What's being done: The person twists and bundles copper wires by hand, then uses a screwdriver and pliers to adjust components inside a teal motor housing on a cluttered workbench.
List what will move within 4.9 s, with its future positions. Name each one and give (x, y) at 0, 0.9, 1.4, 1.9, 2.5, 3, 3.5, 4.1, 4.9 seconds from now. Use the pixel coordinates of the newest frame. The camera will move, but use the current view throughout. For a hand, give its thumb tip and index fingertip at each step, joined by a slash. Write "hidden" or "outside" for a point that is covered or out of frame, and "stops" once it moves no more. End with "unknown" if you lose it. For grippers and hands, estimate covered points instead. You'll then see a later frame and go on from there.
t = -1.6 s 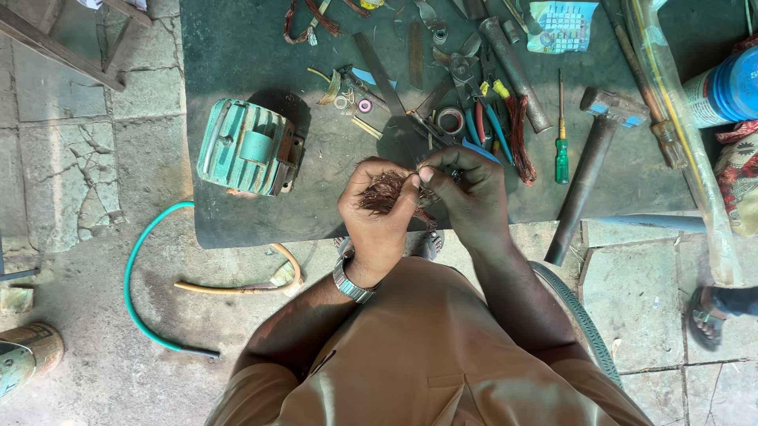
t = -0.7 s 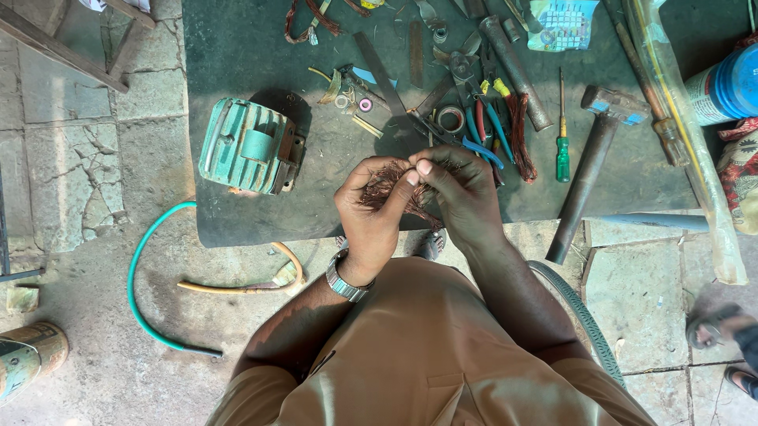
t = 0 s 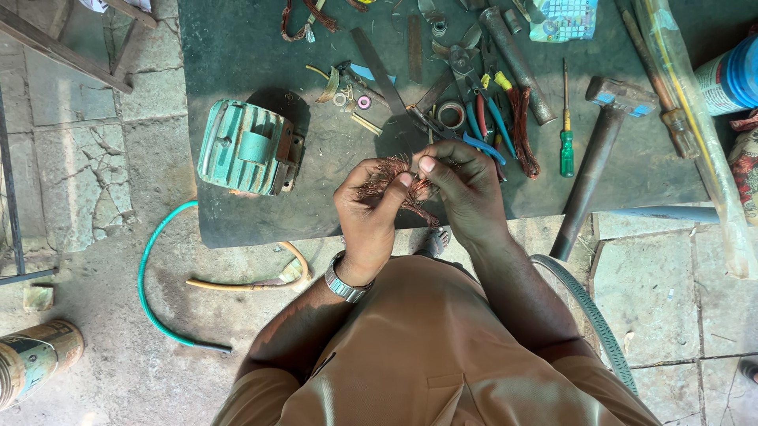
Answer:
right hand: (427, 164)/(422, 160) (429, 160)/(424, 158) (432, 167)/(438, 171) (423, 163)/(421, 160) (422, 165)/(433, 162) (427, 163)/(427, 158) (424, 164)/(427, 166) (419, 160)/(419, 153) (420, 160)/(420, 156)

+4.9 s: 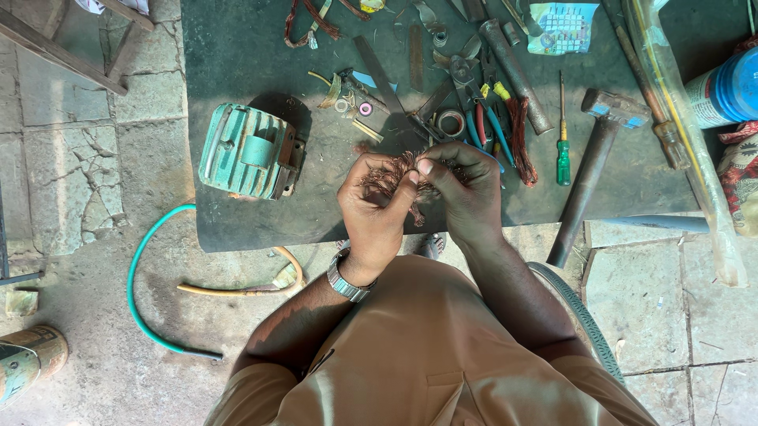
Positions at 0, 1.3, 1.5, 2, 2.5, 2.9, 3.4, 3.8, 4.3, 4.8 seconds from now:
right hand: (423, 165)/(423, 161) (422, 162)/(420, 154) (425, 162)/(422, 159) (439, 161)/(433, 163) (422, 168)/(421, 160) (433, 160)/(428, 163) (422, 170)/(422, 169) (430, 169)/(430, 166) (428, 166)/(429, 164) (430, 161)/(431, 162)

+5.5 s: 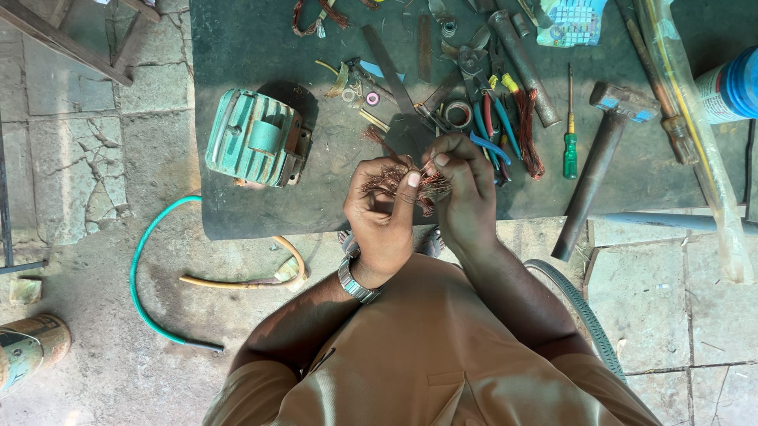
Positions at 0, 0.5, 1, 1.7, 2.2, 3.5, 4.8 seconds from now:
bundle of copper wires: (404, 183) (402, 175) (400, 177) (399, 176) (399, 171) (397, 169) (404, 172)
right hand: (442, 160)/(437, 158) (419, 177)/(421, 145) (431, 158)/(427, 165) (424, 161)/(427, 154) (426, 159)/(436, 160) (427, 165)/(425, 136) (430, 158)/(426, 155)

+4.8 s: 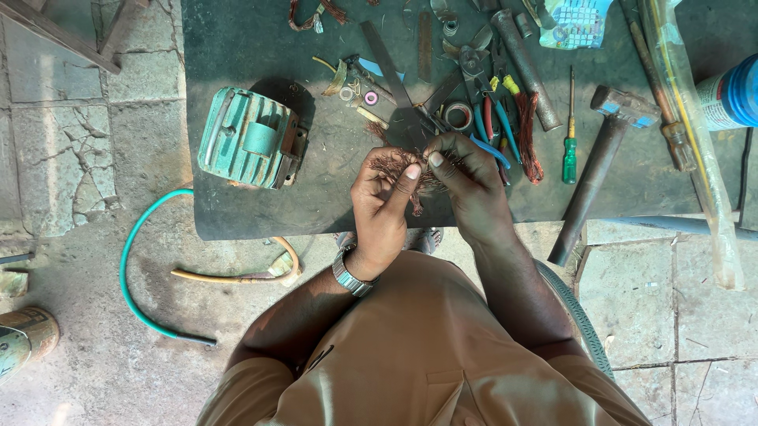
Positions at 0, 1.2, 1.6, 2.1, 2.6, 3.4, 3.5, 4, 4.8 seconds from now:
left hand: (414, 169)/(410, 161) (410, 166)/(402, 158) (417, 170)/(409, 159) (400, 162)/(401, 157) (410, 166)/(405, 156) (411, 166)/(404, 160) (413, 165)/(406, 158) (410, 164)/(417, 157) (398, 160)/(399, 158)
right hand: (434, 157)/(429, 154) (430, 165)/(432, 134) (428, 156)/(426, 151) (435, 152)/(430, 154) (430, 159)/(434, 154) (428, 164)/(425, 148) (428, 165)/(424, 150) (427, 163)/(425, 151) (431, 159)/(429, 157)

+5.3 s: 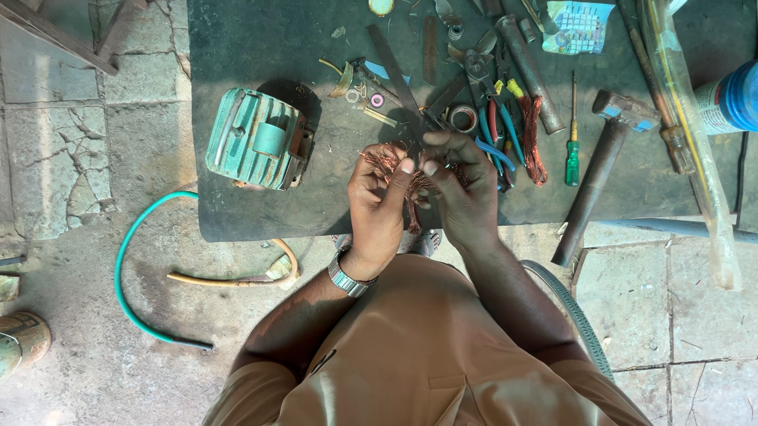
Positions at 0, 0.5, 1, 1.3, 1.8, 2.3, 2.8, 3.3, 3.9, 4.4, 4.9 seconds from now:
bundle of copper wires: (404, 174) (409, 174) (416, 176) (423, 178) (430, 175) (435, 175) (423, 189) (360, 162) (340, 144) (339, 145) (330, 142)
left hand: (408, 163)/(402, 159) (408, 166)/(407, 159) (424, 169)/(421, 163) (427, 171)/(429, 165) (427, 162)/(432, 155) (435, 168)/(436, 160) (417, 177)/(415, 172) (370, 151)/(368, 151) (351, 132)/(351, 132) (351, 130)/(349, 128) (331, 124)/(334, 125)
right hand: (427, 167)/(431, 141) (437, 159)/(433, 155) (439, 164)/(454, 172) (442, 159)/(440, 155) (460, 153)/(454, 156) (464, 159)/(463, 152) (437, 171)/(434, 162) (387, 142)/(380, 135) (369, 126)/(368, 124) (367, 130)/(366, 128) (359, 128)/(359, 127)

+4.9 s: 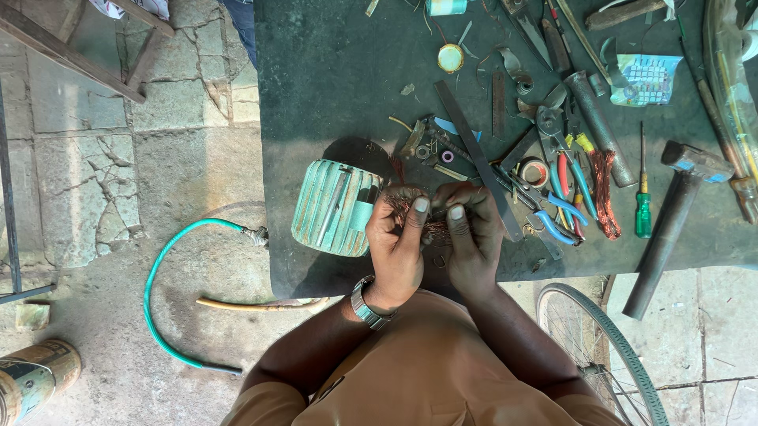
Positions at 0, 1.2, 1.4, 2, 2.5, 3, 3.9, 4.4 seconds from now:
bundle of copper wires: (422, 220) (435, 224) (446, 232) (472, 243) (482, 252) (471, 243) (453, 233) (458, 231)
left hand: (423, 203)/(424, 202) (444, 219)/(443, 220) (452, 221)/(453, 223) (474, 229)/(473, 230) (478, 238)/(476, 240) (468, 234)/(471, 231) (459, 235)/(445, 220) (463, 229)/(451, 218)
right hand: (452, 207)/(451, 205) (460, 213)/(458, 210) (473, 210)/(471, 211) (488, 216)/(485, 215) (499, 230)/(496, 227) (480, 228)/(498, 224) (466, 221)/(461, 206) (472, 219)/(470, 220)

